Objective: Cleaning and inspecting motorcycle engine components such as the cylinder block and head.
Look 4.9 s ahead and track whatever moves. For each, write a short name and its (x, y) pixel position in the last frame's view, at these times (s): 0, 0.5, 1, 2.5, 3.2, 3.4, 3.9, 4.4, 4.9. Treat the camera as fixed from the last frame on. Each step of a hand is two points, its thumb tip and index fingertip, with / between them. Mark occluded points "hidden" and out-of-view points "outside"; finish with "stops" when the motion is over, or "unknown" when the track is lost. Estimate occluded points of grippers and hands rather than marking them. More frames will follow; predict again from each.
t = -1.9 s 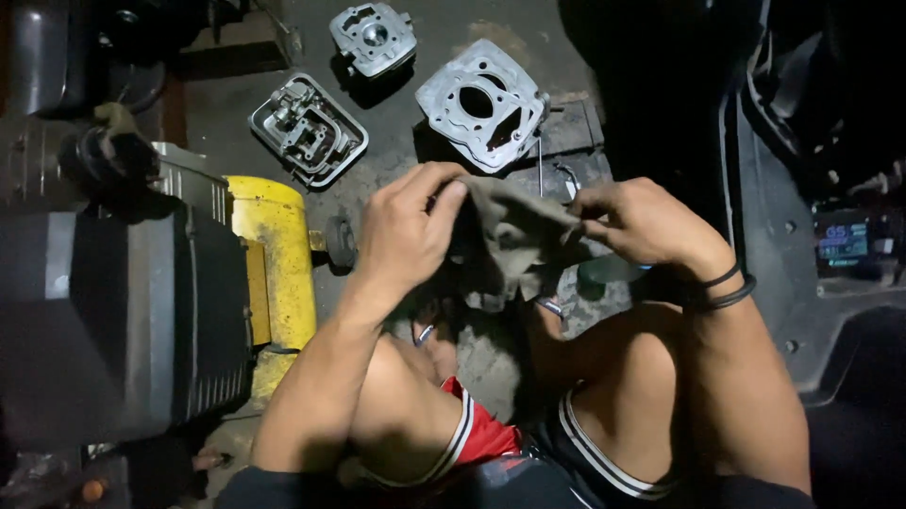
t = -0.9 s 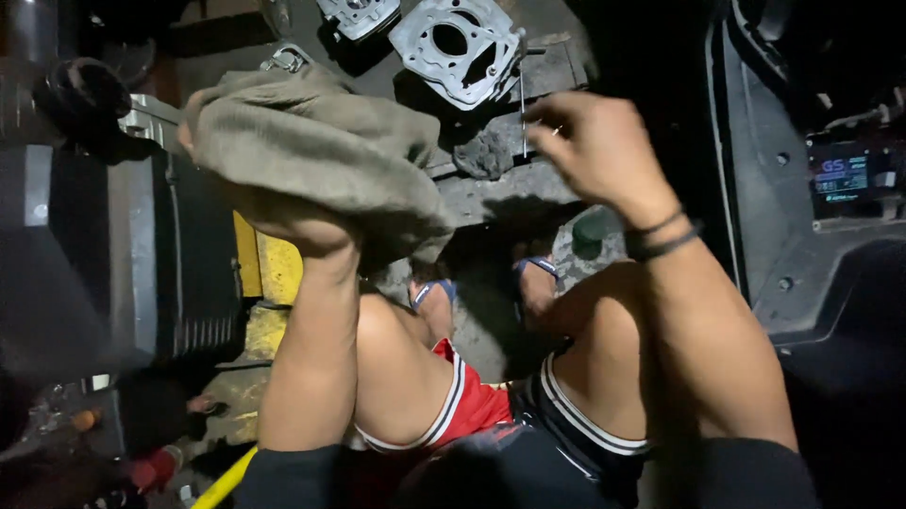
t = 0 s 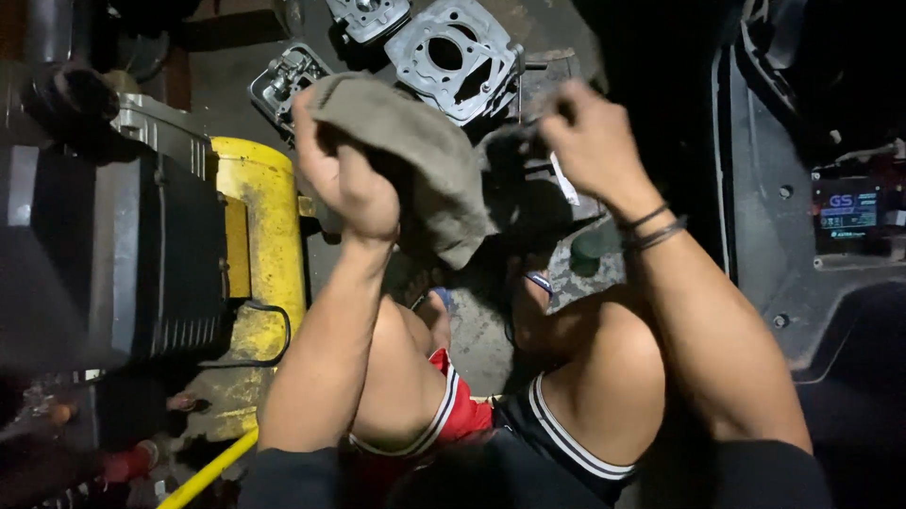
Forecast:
large olive-gray cloth: (411, 158) (506, 182) (478, 185) stops
small dark gray rag: (512, 150) (612, 101) (570, 118) (500, 64) (505, 75) (496, 71) (421, 105) (451, 100) (534, 69)
left hand: (361, 137)/(353, 84) (511, 206)/(525, 167) (437, 122)/(422, 112) (489, 112)/(466, 69) (424, 90)/(423, 96) (398, 71)/(401, 79) (311, 60)/(325, 74) (317, 54)/(332, 68) (428, 52)/(408, 30)
right hand: (554, 121)/(549, 110) (637, 74)/(621, 73) (553, 97)/(558, 93) (530, 60)/(532, 31) (587, 30)/(589, 8) (590, 34)/(590, 15) (507, 117)/(511, 113) (546, 70)/(552, 110) (668, 36)/(653, 55)

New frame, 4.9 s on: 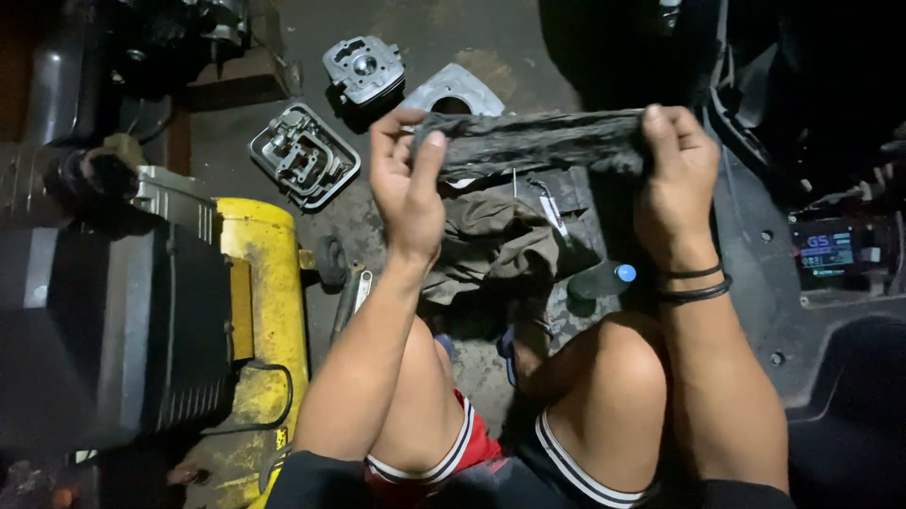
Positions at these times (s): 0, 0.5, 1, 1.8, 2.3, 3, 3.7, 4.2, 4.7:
small dark gray rag: (535, 143) (597, 150) (494, 173) (477, 179) (499, 163) (542, 152) (586, 142) (734, 98) (711, 59)
left hand: (437, 132)/(417, 112) (465, 133)/(468, 119) (377, 130)/(362, 114) (334, 132)/(321, 116) (350, 126)/(338, 102) (384, 125)/(389, 100) (409, 132)/(399, 122) (393, 133)/(383, 112) (442, 143)/(440, 120)
right hand: (657, 109)/(644, 126) (767, 112)/(739, 137) (590, 185)/(591, 181) (583, 196)/(592, 177) (631, 143)/(637, 159) (709, 120)/(708, 103) (773, 121)/(774, 109) outside (862, 17)/(880, 19)

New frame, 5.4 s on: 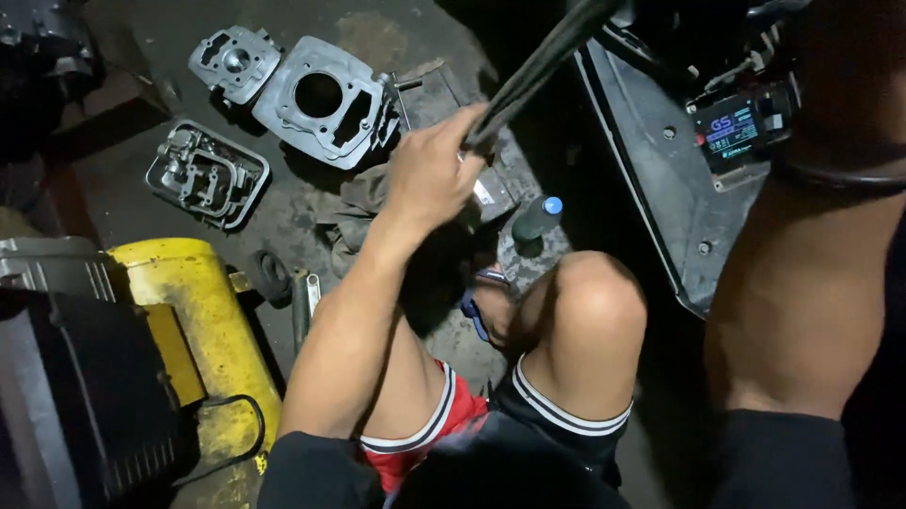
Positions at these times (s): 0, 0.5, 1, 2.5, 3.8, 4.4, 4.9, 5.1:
small dark gray rag: (538, 68) (525, 92) (518, 60) (381, 120) (368, 214) (419, 118) (403, 146) (437, 99)
left hand: (469, 145)/(487, 115) (522, 126)/(508, 63) (504, 135)/(429, 44) (288, 138)/(366, 66) (233, 146)/(293, 53) (265, 166)/(306, 54) (282, 202)/(296, 66) (263, 185)/(292, 68)
right hand: (610, 10)/(609, 8) (541, 56)/(530, 41) outside/(569, 15) (387, 143)/(385, 137) (387, 222)/(367, 206) (443, 132)/(413, 103) (427, 144)/(399, 126) (466, 100)/(443, 73)

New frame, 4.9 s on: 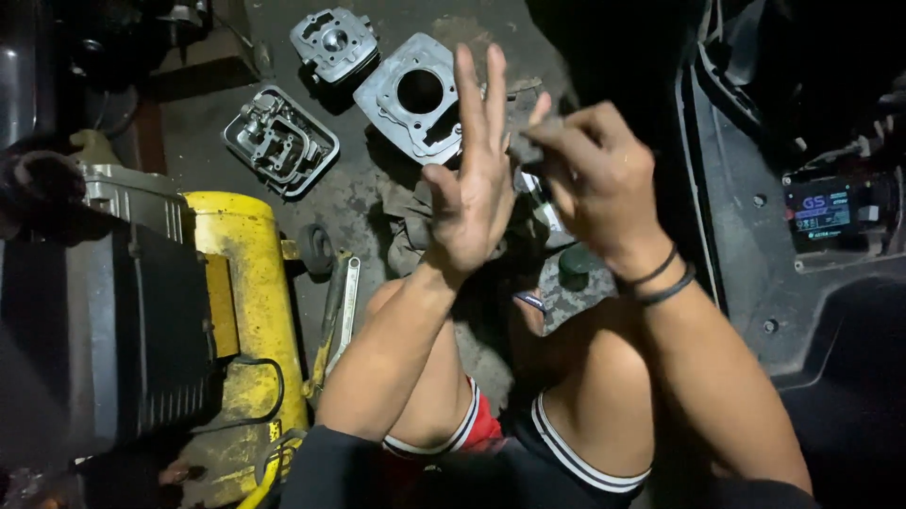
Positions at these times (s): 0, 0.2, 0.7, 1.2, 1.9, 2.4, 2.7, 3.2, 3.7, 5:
small dark gray rag: (527, 148) (574, 110) (602, 115) (563, 145) (544, 150) (528, 161) (506, 166) (381, 129) (396, 144) hidden
left hand: (430, 180)/(465, 55) (409, 161)/(452, 56) (555, 157)/(531, 86) (567, 167)/(571, 118) (516, 161)/(548, 135) (494, 162)/(530, 141) (471, 150)/(506, 115) (324, 80)/(324, 57) (354, 110)/(389, 131) (603, 144)/(598, 156)
right hand: (549, 150)/(532, 128) (602, 116)/(589, 85) (622, 136)/(612, 102) (579, 141)/(574, 105) (558, 173)/(561, 166) (553, 177)/(567, 183) (547, 174)/(564, 74) (537, 166)/(493, 80) (642, 151)/(638, 123) (551, 214)/(550, 201)

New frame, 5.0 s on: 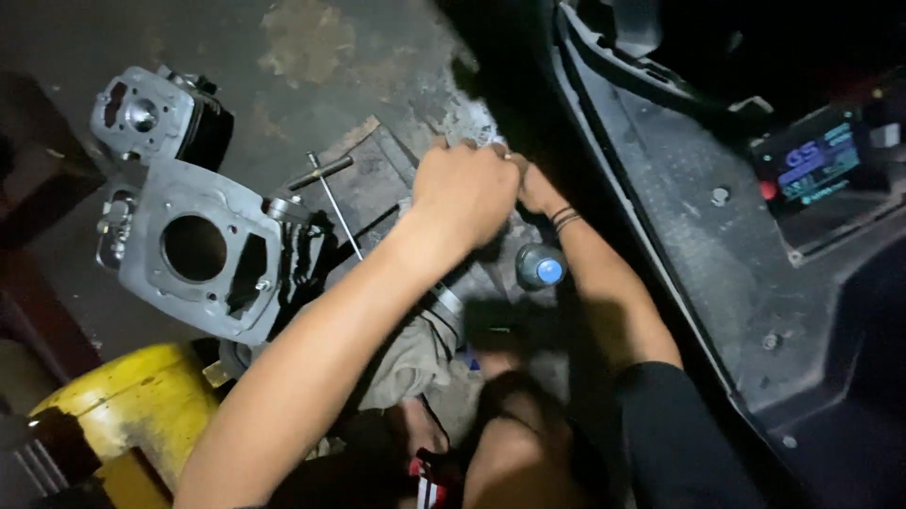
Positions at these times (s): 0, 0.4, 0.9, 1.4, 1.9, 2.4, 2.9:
small yellow tube: hidden (480, 148) (388, 248) (319, 276) stops
flat metal blade: (447, 298) (447, 298) (447, 298) (447, 298) (452, 292) (279, 460) outside
left hand: (499, 170)/(502, 177) (465, 260)/(453, 244) (182, 483)/(130, 492) outside outside outside outside
right hand: (502, 182)/(497, 165) (485, 175)/(482, 153) (441, 268)/(426, 245) (438, 303)/(466, 281) (475, 301)/(493, 281) (316, 406)/(315, 380) outside

